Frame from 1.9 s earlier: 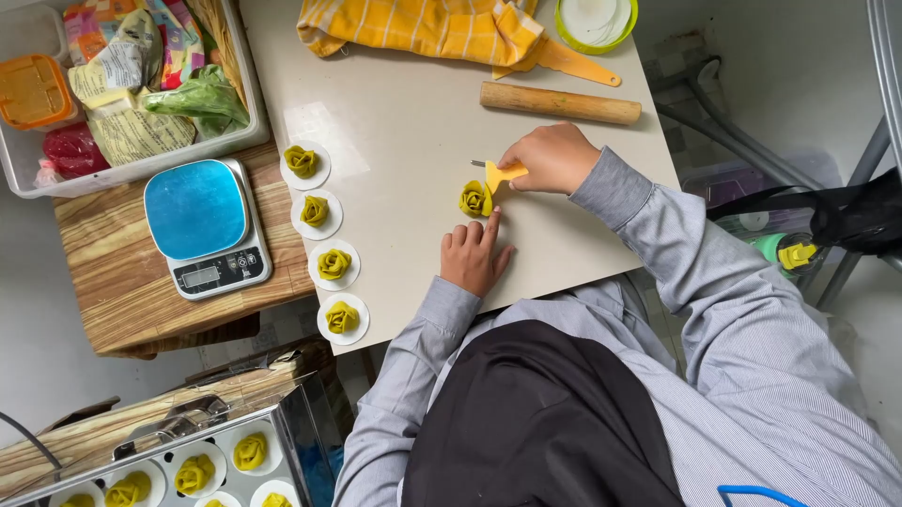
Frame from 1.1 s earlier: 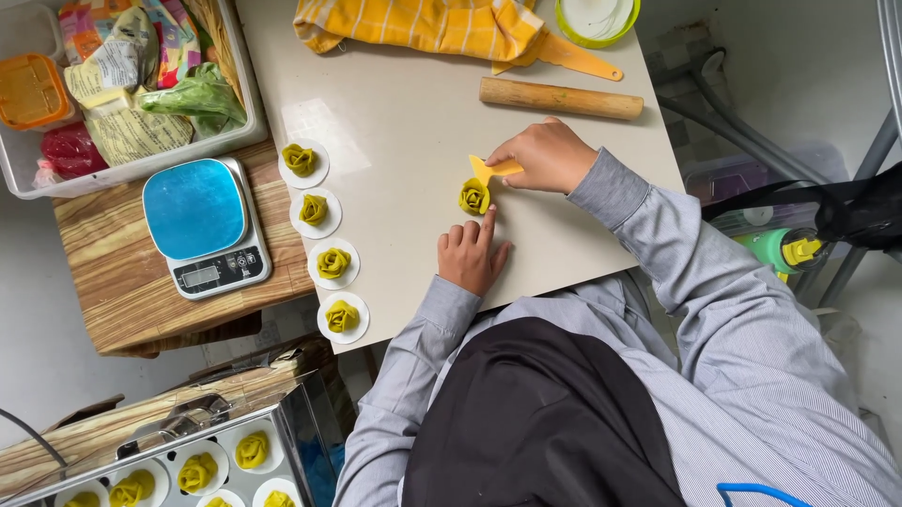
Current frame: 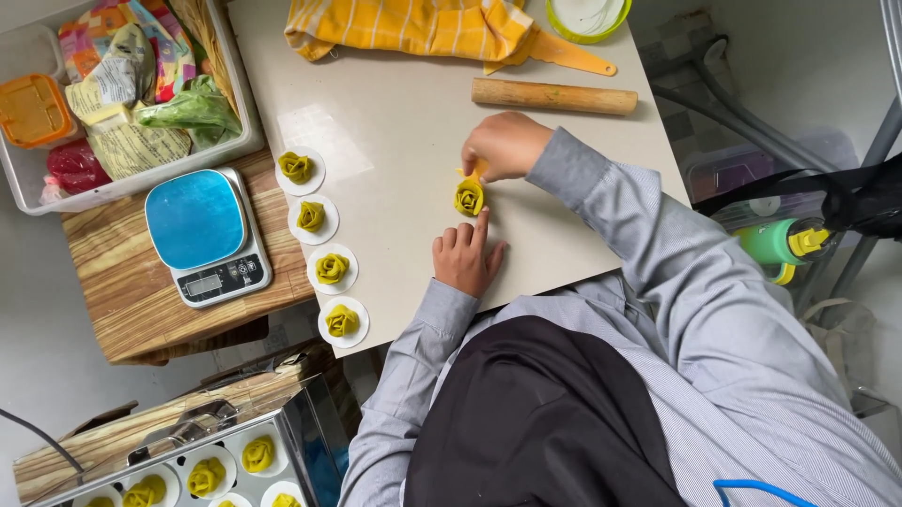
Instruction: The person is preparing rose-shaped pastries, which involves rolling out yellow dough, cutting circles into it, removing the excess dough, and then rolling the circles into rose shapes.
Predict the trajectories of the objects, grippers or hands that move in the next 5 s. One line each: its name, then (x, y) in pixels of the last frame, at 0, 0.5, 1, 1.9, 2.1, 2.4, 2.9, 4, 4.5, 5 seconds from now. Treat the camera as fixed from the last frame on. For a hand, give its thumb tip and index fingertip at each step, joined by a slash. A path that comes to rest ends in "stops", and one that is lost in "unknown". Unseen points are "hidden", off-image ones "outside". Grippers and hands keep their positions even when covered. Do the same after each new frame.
small yellow plastic scraper: (478, 170) (505, 167) (506, 211) (512, 214) (511, 214) (512, 212) (529, 200) (520, 186) stops
left hand: (501, 242)/(484, 209) (499, 242)/(483, 213) (497, 239)/(478, 218) (490, 240)/(478, 210) (491, 241)/(478, 211) (491, 239)/(479, 212) (489, 242)/(477, 210) (506, 222)/(486, 185) (490, 222)/(476, 184) (490, 225)/(476, 177)
right hand: (485, 177)/(469, 172) (506, 184)/(503, 161) (495, 223)/(498, 209) (503, 226)/(510, 216) (502, 224)/(508, 216) (505, 219)/(510, 211) (536, 206)/(536, 196) (530, 196)/(525, 180) stops

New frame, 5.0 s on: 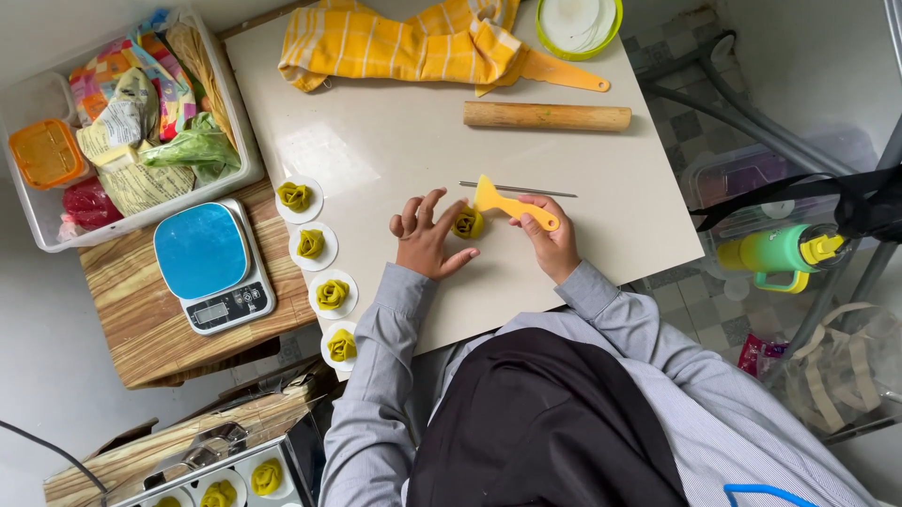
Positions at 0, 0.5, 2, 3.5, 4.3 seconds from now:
small yellow plastic scraper: (513, 206) (508, 197) (510, 199) (513, 199) (529, 227)
left hand: (481, 251)/(466, 204) (445, 205)/(451, 206) (441, 222)/(450, 218) (463, 247)/(447, 217) (471, 238)/(451, 220)
right hand: (524, 215)/(520, 198) (517, 207)/(515, 191) (519, 209)/(517, 193) (521, 197)/(513, 190) (536, 230)/(538, 225)

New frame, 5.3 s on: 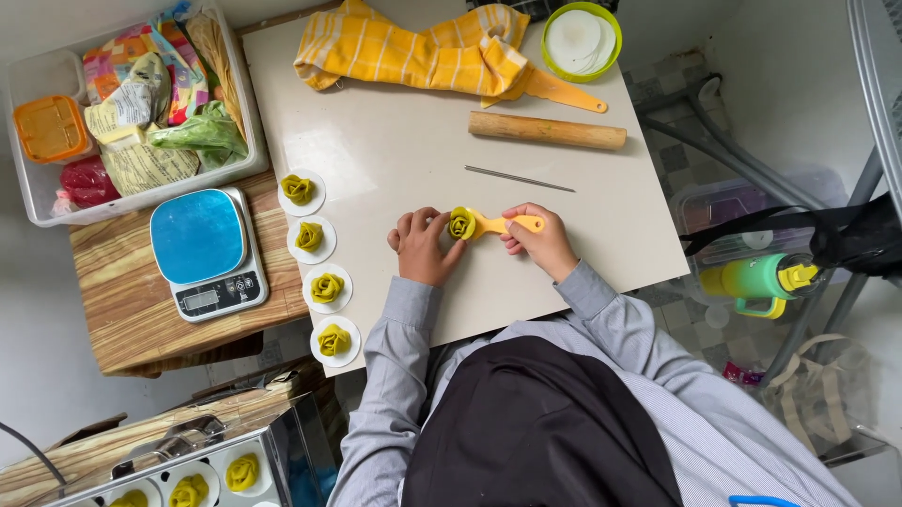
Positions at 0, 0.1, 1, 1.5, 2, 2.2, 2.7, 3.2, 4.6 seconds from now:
yellow dough rose: (461, 223) (459, 223) (420, 215) (413, 216) (413, 229) (415, 233) (417, 234) (418, 234) (464, 227)
round white paper liner: hidden hidden hidden hidden hidden (571, 39) (572, 39) (572, 37) (460, 220)
left hand: (465, 240)/(450, 217) (463, 240)/(449, 218) (429, 227)/(407, 201) (424, 224)/(400, 199) (422, 240)/(401, 217) (423, 244)/(404, 222) (428, 247)/(402, 222) (429, 244)/(404, 221) (467, 240)/(456, 221)
right hand: (508, 225)/(505, 216) (502, 223)/(498, 215) (521, 196)/(525, 173) (578, 34)/(597, 25) (581, 36)/(597, 25) (589, 29)/(592, 34) (582, 49)/(593, 18) (579, 40)/(587, 12) (485, 236)/(476, 216)

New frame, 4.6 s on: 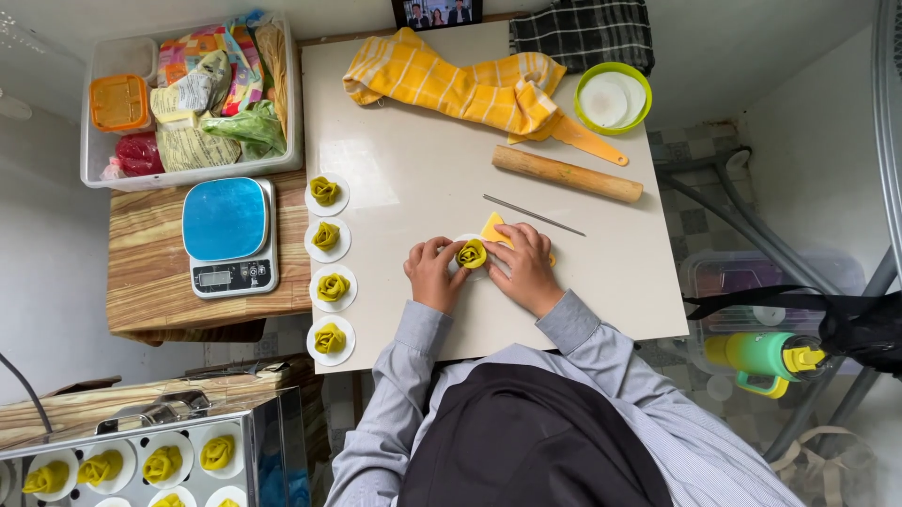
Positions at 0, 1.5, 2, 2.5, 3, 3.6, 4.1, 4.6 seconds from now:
yellow dough rose: (471, 253) (472, 256) (471, 259) (451, 238) (369, 151) (323, 147) stops
round white paper liner: (468, 246) (468, 259) (467, 263) (447, 239) (368, 154) (324, 151) stops
left hand: (471, 266)/(464, 246) (472, 295)/(456, 269) (478, 327)/(463, 288) (473, 321)/(451, 257) (434, 202)/(381, 166) (406, 167)/(332, 156) (403, 178)/(361, 165) (408, 198)/(376, 172)
right hand: (489, 266)/(483, 245) (504, 265)/(489, 263) (512, 258)/(493, 251) (505, 259)/(489, 251) (499, 261)/(488, 253) (495, 258)/(486, 252) (497, 255)/(489, 252) (469, 139)/(466, 119)

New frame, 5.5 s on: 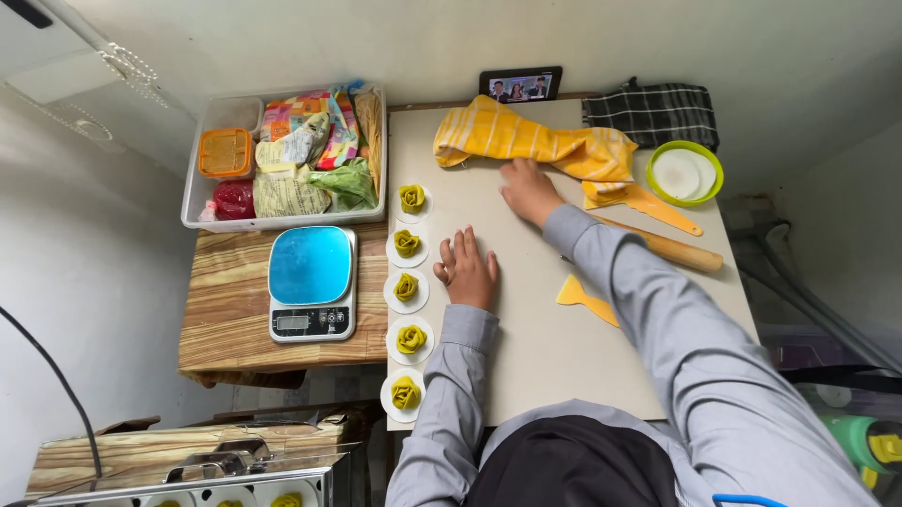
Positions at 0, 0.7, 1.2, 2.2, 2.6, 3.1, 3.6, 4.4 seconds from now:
small yellow dough ball: hidden hidden (495, 186) (547, 286) (572, 333) (561, 342) (549, 341) (530, 340)
left hand: (491, 254)/(467, 229) (489, 253)/(467, 228) (487, 254)/(466, 228) (571, 334)/(571, 317) (569, 336)/(572, 318) (570, 336)/(567, 322) (537, 323)/(550, 337) (535, 319)/(550, 336)
right hand: (505, 190)/(505, 175) (492, 153)/(503, 147) (488, 193)/(496, 175) (574, 338)/(569, 322) (572, 338)/(570, 323) (590, 338)/(568, 342) (583, 340)/(573, 328) (579, 344)/(572, 334)

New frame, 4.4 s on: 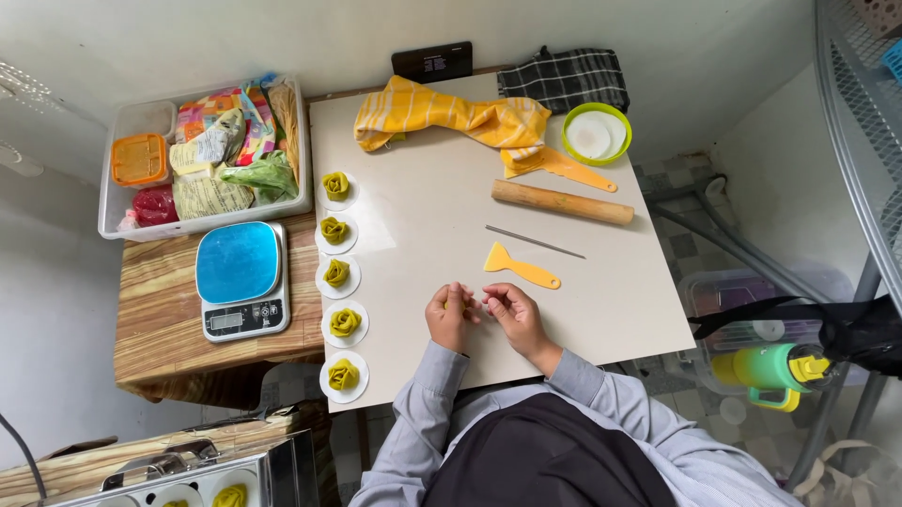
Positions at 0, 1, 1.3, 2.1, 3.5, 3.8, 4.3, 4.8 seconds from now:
small yellow plastic scraper: (520, 268) (520, 268) (520, 268) (520, 268) (535, 259) stops
small yellow dough ball: (448, 303) (441, 316) (431, 292) (441, 297) (483, 295) (477, 284) hidden hidden
left hand: (451, 283)/(467, 298) (406, 277)/(430, 309) (441, 278)/(437, 279) (438, 280)/(438, 269) (493, 301)/(485, 282) (490, 291)/(472, 264) (436, 304)/(401, 279) (407, 308)/(364, 295)
right hand: (491, 300)/(484, 291) (488, 302)/(483, 291) (488, 301)/(481, 292) (487, 300)/(480, 291) (551, 272)/(550, 261) (552, 271)/(550, 262) (441, 293)/(430, 273) (421, 299)/(404, 279)

